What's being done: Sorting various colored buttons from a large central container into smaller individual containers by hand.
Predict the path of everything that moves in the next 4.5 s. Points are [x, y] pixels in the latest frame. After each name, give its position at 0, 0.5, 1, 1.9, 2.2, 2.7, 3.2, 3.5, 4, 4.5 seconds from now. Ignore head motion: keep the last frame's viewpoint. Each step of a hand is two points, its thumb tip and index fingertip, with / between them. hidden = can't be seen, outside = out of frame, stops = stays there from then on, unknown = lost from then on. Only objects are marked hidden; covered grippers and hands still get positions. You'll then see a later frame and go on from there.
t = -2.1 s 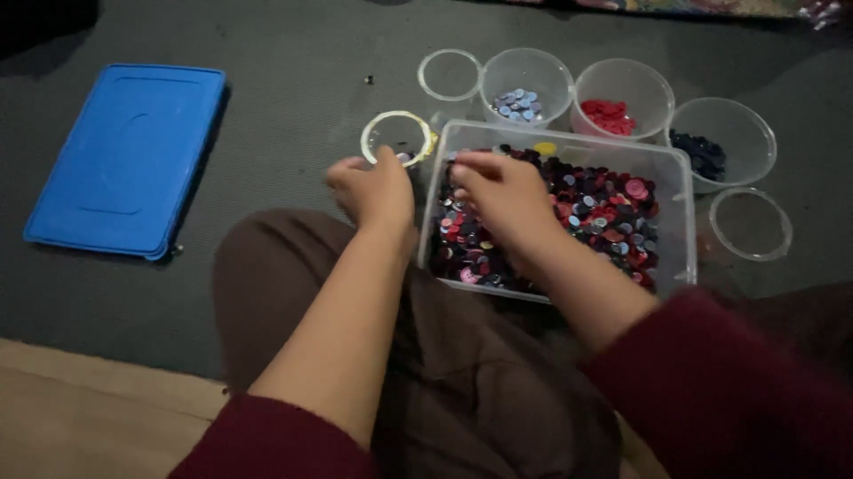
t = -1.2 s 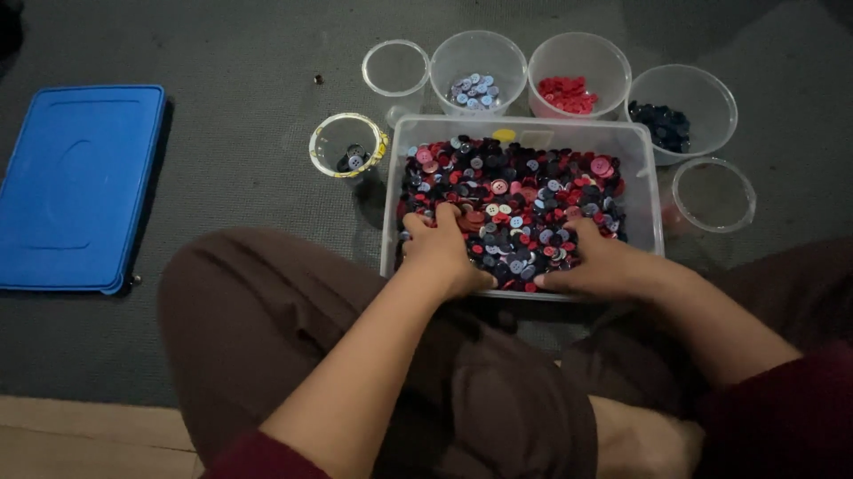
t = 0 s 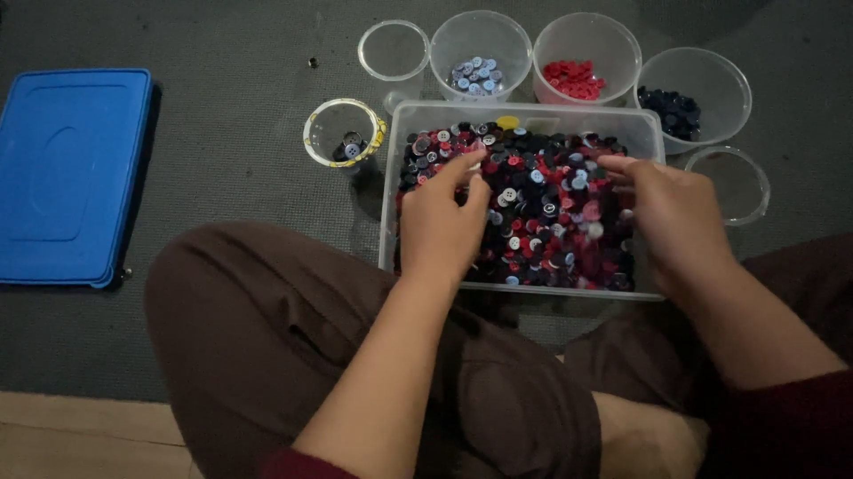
left hand: [476, 186]/[481, 155] [512, 240]/[511, 220] [507, 235]/[500, 209] [493, 212]/[492, 209] [482, 208]/[474, 214] [480, 225]/[473, 231] [479, 224]/[472, 214] [476, 228]/[460, 200] stops
right hand: [635, 172]/[597, 167] [526, 236]/[520, 211] [584, 240]/[588, 236] [522, 219]/[517, 204] [538, 231]/[549, 221] [561, 252]/[586, 249] [598, 236]/[593, 222] [557, 182]/[544, 174] [519, 176]/[517, 163] [509, 165]/[519, 150]

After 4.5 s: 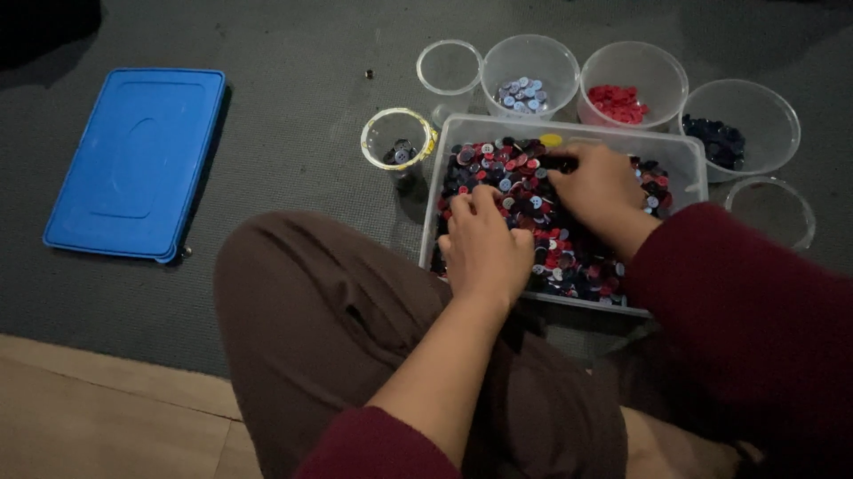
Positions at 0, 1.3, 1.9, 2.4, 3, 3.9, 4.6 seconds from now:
left hand: [513, 236]/[498, 202] [544, 204]/[540, 209] [380, 142]/[372, 138] [410, 157]/[382, 144] [482, 172]/[465, 148] [546, 220]/[547, 201] [540, 233]/[545, 211]
right hand: [550, 177]/[561, 164] [584, 241]/[574, 221] [591, 223]/[597, 181] [591, 239]/[577, 220] [573, 180]/[570, 173] [561, 224]/[551, 205] [583, 235]/[571, 216]

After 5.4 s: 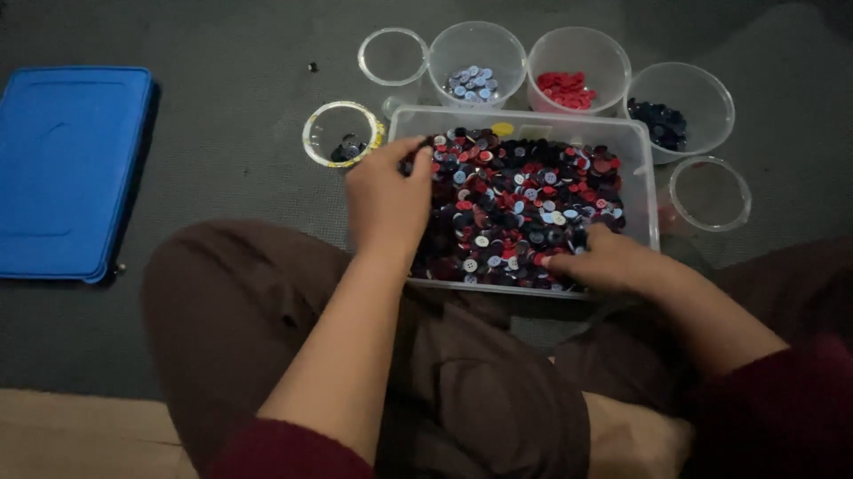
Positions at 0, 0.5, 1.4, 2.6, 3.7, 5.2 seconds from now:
black button: [426, 141] [433, 125] hidden hidden hidden hidden
left hand: [422, 155]/[420, 147] [428, 136]/[424, 135] [458, 189]/[447, 194] [486, 208]/[464, 161] [433, 187]/[440, 187] [482, 270]/[453, 189]
right hand: [550, 258]/[589, 241] [521, 202]/[514, 207] [597, 272]/[587, 282] [514, 231]/[531, 192] [492, 256]/[471, 237] [547, 242]/[539, 228]

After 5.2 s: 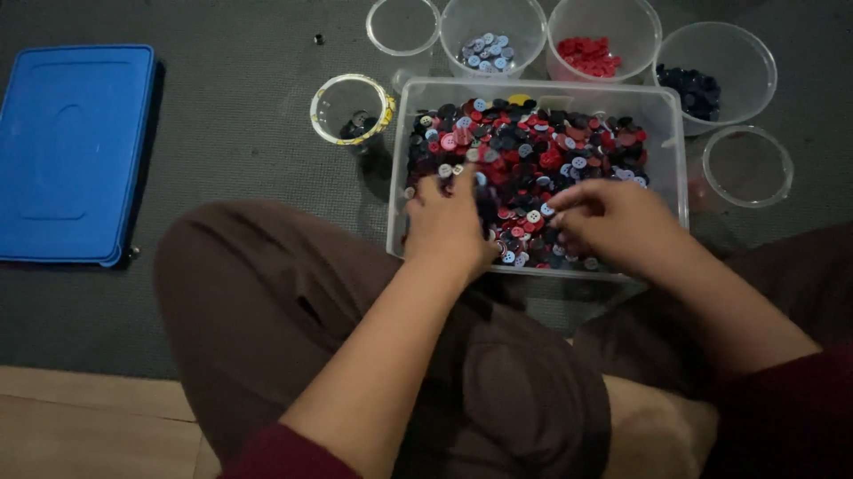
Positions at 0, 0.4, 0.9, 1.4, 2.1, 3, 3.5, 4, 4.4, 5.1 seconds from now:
dark red button: hidden hidden hidden hidden hidden [506, 200] [808, 198] hidden hidden hidden
left hand: [494, 251]/[464, 169] [504, 216]/[536, 206] [427, 181]/[424, 167] [471, 242]/[473, 220] [488, 213]/[491, 208] [510, 214]/[500, 210] [689, 132]/[666, 142] [543, 163]/[549, 148] [536, 160]/[541, 157] [560, 167]/[542, 129]
right hand: [562, 222]/[553, 208] [581, 213]/[573, 198] [551, 223]/[549, 204] [569, 222]/[571, 207] [656, 191]/[621, 226] [607, 212]/[589, 213] [576, 215]/[576, 204] [572, 170]/[566, 148] [565, 156]/[558, 145] [611, 176]/[605, 179]

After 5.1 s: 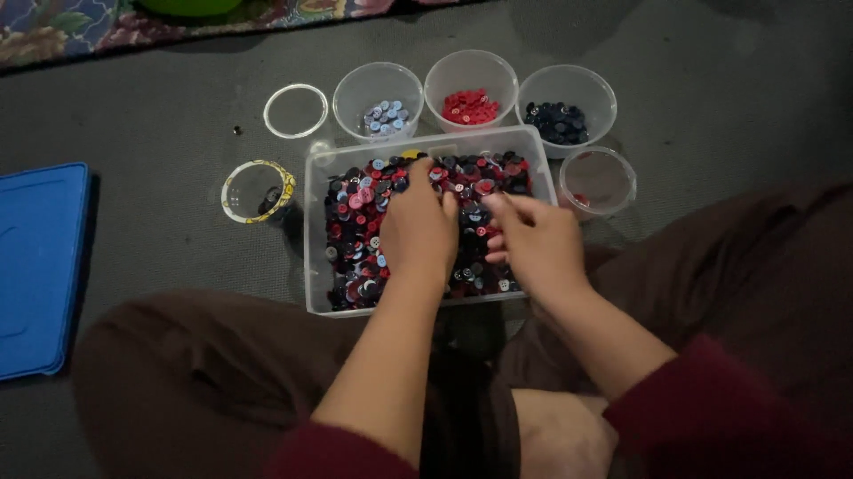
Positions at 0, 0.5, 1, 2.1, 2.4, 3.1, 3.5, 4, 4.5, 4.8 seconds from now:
dark red button: hidden hidden hidden hidden hidden hidden hidden [390, 193] [392, 206] [417, 224]
left hand: [447, 198]/[428, 167] [507, 168]/[493, 157] [584, 171]/[579, 166] [419, 239]/[420, 240] [384, 224]/[382, 218] [411, 208]/[385, 176] [406, 201]/[399, 190] [398, 201]/[391, 194] [399, 217]/[389, 222] [433, 238]/[411, 239]
right hand: [489, 200]/[492, 201] [610, 185]/[546, 181] [525, 227]/[505, 227] [471, 262]/[469, 240] [475, 249]/[461, 229] [488, 217]/[476, 203] [488, 212]/[475, 195] [494, 227]/[483, 205] [486, 224]/[474, 209] [457, 233]/[448, 214]

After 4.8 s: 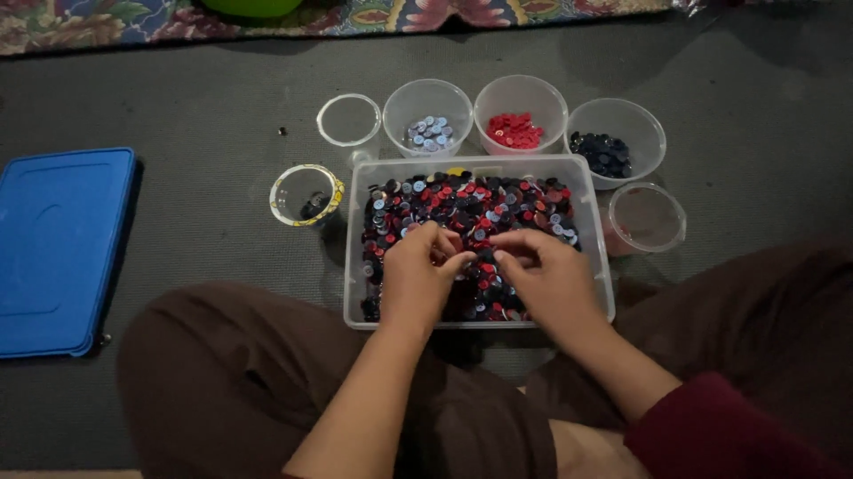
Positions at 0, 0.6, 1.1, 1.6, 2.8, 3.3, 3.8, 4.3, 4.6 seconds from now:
dark red button: [457, 247] [513, 238] [628, 170] hidden hidden hidden hidden hidden hidden
dark red button: hidden hidden hidden hidden hidden hidden [436, 208] [434, 234] [435, 254]
left hand: [472, 263]/[451, 263] [524, 249]/[508, 243] [644, 176]/[617, 174] [491, 228]/[467, 202] [441, 215]/[434, 205] [436, 215]/[431, 200] [435, 217]/[426, 215] [447, 239]/[424, 235] [456, 265]/[437, 259]
right hand: [497, 261]/[491, 241] [572, 232]/[571, 218] [604, 260]/[611, 242] [535, 287]/[527, 273] [519, 252]/[515, 240] [531, 258]/[521, 242] [537, 266]/[527, 251] [537, 283]/[530, 265] [538, 277]/[531, 261]

